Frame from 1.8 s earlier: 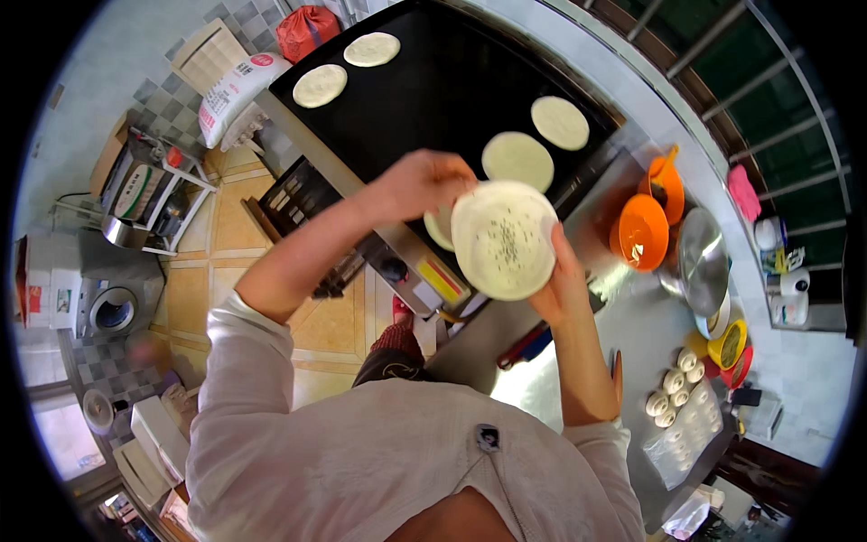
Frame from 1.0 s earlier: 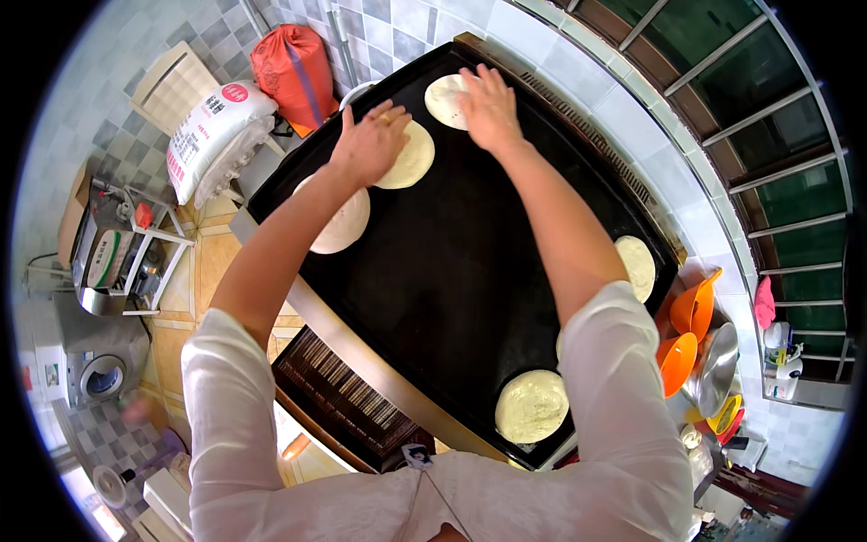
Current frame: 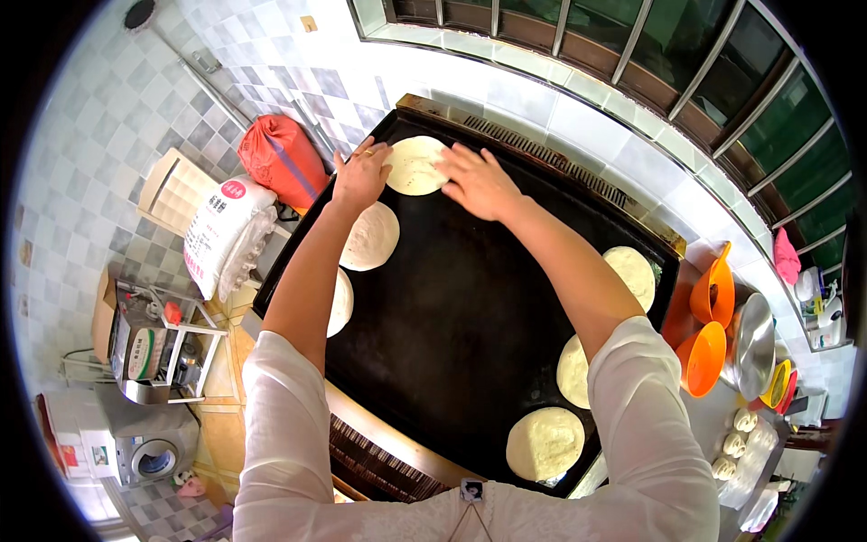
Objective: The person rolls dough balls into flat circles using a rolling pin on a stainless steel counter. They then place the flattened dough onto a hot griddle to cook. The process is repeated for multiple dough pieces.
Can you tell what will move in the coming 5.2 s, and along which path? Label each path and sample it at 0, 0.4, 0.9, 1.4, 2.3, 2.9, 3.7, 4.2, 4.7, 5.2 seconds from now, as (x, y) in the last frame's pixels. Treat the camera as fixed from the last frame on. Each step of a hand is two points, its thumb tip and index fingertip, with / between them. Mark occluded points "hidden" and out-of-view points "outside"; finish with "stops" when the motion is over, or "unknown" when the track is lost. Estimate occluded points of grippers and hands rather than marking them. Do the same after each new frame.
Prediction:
tapered wooden rolling pin: (691, 489) (691, 489) (691, 489) (691, 489) (681, 505) (691, 501) (672, 511) (645, 520) stops
herb-speckled dough piece: (723, 467) (723, 467) (723, 467) (723, 467) (710, 461) (648, 503) (651, 504) (644, 501) (651, 493) (643, 503)
left hand: (385, 169)/(388, 152) (364, 169)/(373, 153) (370, 175)/(372, 160) (585, 166)/(608, 126) (697, 461)/(711, 450) (648, 491)/(660, 470) (657, 490)/(667, 463) (637, 494)/(647, 469) (647, 493)/(654, 470) (634, 487)/(641, 465)
right hand: (445, 188)/(440, 160) (487, 185)/(488, 164) (564, 315)/(562, 283) (688, 474)/(702, 463) (669, 503)/(680, 491) (676, 499)/(690, 489) (661, 518)/(673, 504) (633, 519)/(655, 498) (645, 520)/(655, 507) (648, 516)/(663, 500)

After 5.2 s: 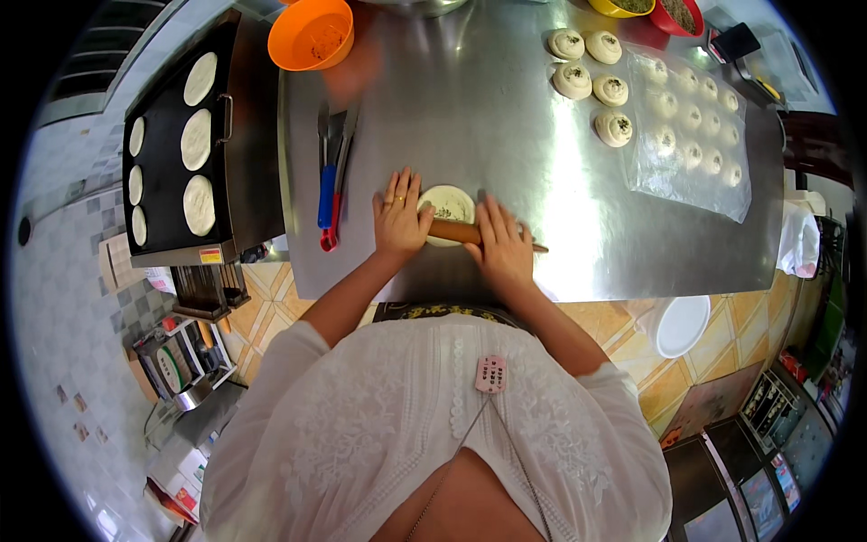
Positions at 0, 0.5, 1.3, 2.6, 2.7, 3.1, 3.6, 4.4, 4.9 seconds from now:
tapered wooden rolling pin: (461, 233) (454, 196) (457, 257) (456, 268) (453, 277) (452, 198) (456, 187) (459, 187) (465, 186)
left hand: (427, 199)/(411, 167) (429, 161)/(402, 127) (417, 211)/(403, 195) (444, 197)/(434, 194) (432, 206)/(421, 205) (424, 160)/(402, 131) (423, 147)/(400, 114) (425, 143)/(399, 110) (431, 148)/(410, 113)
right hand: (479, 234)/(486, 202) (470, 191)/(489, 152) (492, 272)/(486, 244) (497, 274)/(487, 254) (498, 283)/(487, 261) (481, 186)/(510, 154) (481, 179)/(506, 148) (492, 173)/(516, 143) (507, 174)/(530, 145)

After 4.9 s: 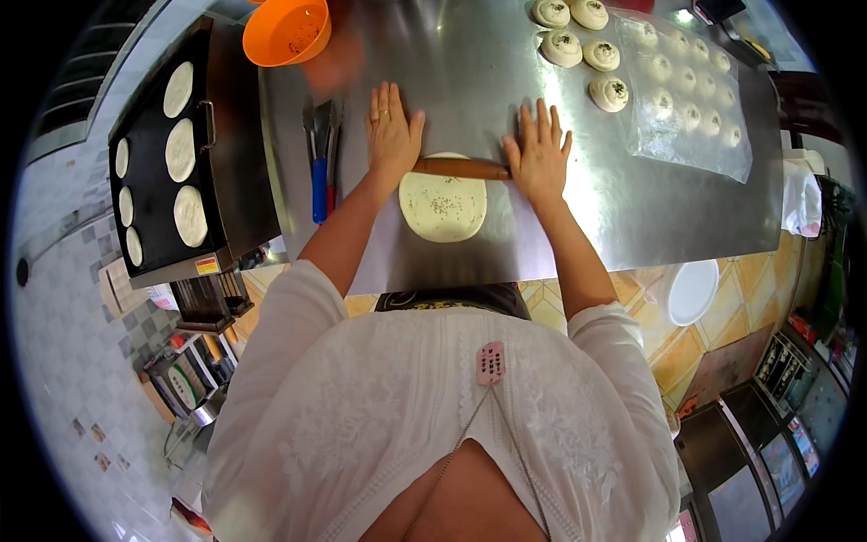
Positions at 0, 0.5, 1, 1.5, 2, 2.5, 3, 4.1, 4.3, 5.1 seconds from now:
tapered wooden rolling pin: (461, 168) (448, 187) (454, 196) (505, 142) (509, 125) (509, 125) (509, 125) (509, 125) hidden hidden
herb-speckled dough piece: (443, 198) (442, 201) (443, 200) (441, 198) (446, 211) (393, 219) (173, 191) (211, 206) stops
round pale flatbread: (190, 217) (190, 217) (190, 217) (190, 217) (190, 217) (190, 217) (197, 207) (170, 226) stops
left hand: (421, 133)/(396, 101) (407, 149)/(383, 117) (425, 159)/(413, 118) (414, 173)/(403, 154) (423, 204)/(420, 194) (309, 215)/(305, 206) (202, 200)/(193, 206) (203, 206)/(197, 202) (196, 216)/(192, 210) (180, 214)/(181, 213)
right hand: (502, 152)/(522, 120) (478, 175)/(494, 140) (489, 204)/(506, 173) (546, 181)/(545, 156) (460, 192)/(448, 175) (405, 173)/(381, 184) (173, 199)/(172, 175) (219, 188)/(216, 188) (219, 181)/(219, 180) (198, 176)/(207, 170)

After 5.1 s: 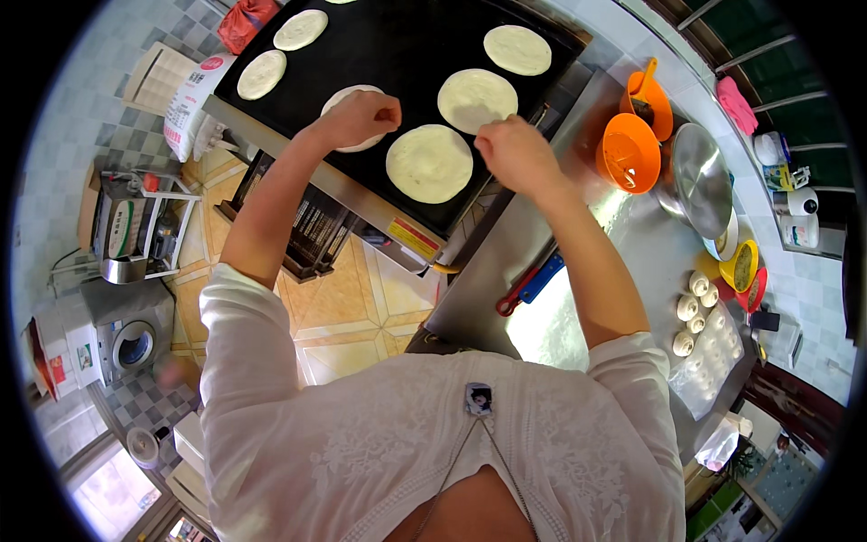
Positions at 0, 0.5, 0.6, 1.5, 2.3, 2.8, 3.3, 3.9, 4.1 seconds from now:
left hand: (393, 129)/(392, 127) (411, 118)/(408, 121) (414, 125)/(411, 126) (402, 169)/(396, 167) (411, 130)/(411, 137) (404, 125)/(402, 132) (393, 166)/(393, 171) (401, 131)/(401, 138) (405, 135)/(403, 140)
right hand: (479, 144)/(486, 148) (474, 139)/(474, 140) (471, 146)/(470, 145) (462, 168)/(462, 168) (470, 150)/(473, 151) (477, 134)/(479, 136) (460, 176)/(457, 173) (466, 151)/(466, 150) (461, 155)/(460, 154)

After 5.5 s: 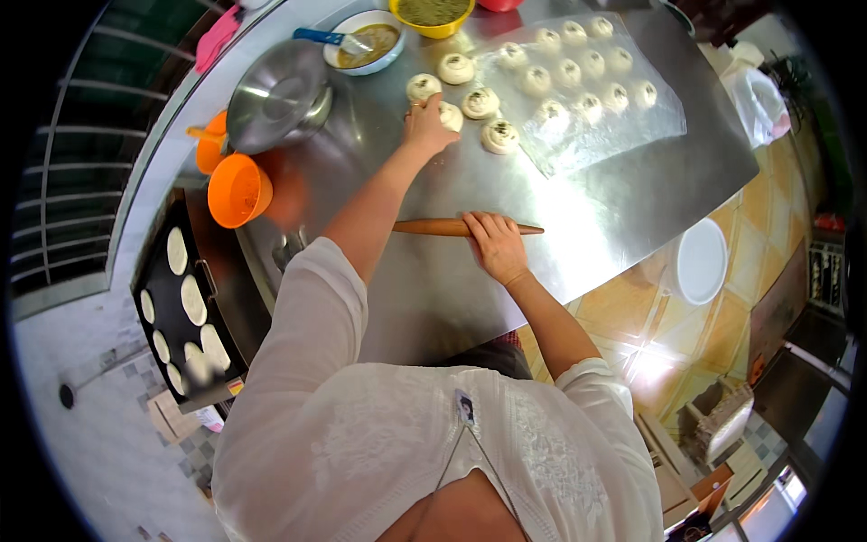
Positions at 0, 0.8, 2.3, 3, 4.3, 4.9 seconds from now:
tapered wooden rolling pin: (458, 228) (458, 212) (404, 275) (408, 276) (392, 256) (406, 327)
herb-speckled dough piece: (447, 118) (383, 277) (377, 277) (384, 266) (384, 273) (390, 289)
left hand: (453, 134)/(439, 97) (380, 260)/(361, 246) (384, 258)/(355, 235) (385, 255)/(363, 229) (363, 233)/(330, 216) (375, 290)/(367, 292)
right hand: (474, 236)/(465, 213) (476, 219)/(467, 196) (416, 258)/(408, 230) (421, 282)/(421, 251) (404, 240)/(404, 202) (453, 313)/(433, 299)

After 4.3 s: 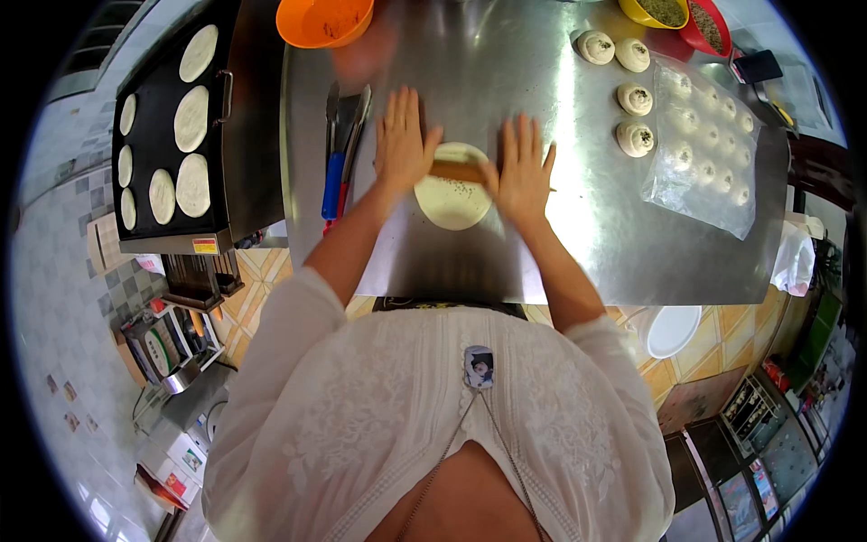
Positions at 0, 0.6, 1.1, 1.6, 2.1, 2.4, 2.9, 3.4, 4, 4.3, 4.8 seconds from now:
tapered wooden rolling pin: (461, 171) (453, 256) (451, 218) (455, 221) (451, 274) (453, 226) (463, 195) (477, 199) (439, 235) (491, 190) (523, 148)
herb-speckled dough piece: (454, 187) (446, 204) (444, 202) (446, 197) (444, 216) (446, 218) (443, 214) (446, 213) (447, 213) (446, 211) (445, 222)
left hand: (439, 130)/(412, 92) (425, 198)/(411, 193) (424, 192)/(405, 157) (431, 190)/(415, 150) (426, 197)/(413, 202) (427, 187)/(411, 150) (448, 142)/(433, 97) (472, 154)/(469, 108) (412, 217)/(417, 172) (403, 191)/(394, 159) (426, 214)/(421, 204)
right hand: (484, 162)/(508, 127) (508, 267)/(499, 243) (470, 222)/(488, 187) (479, 237)/(485, 214) (502, 283)/(492, 259) (480, 229)/(501, 197) (507, 183)/(537, 158) (521, 200)/(551, 182) (470, 255)/(484, 225) (536, 226)/(533, 199) (467, 203)/(452, 181)

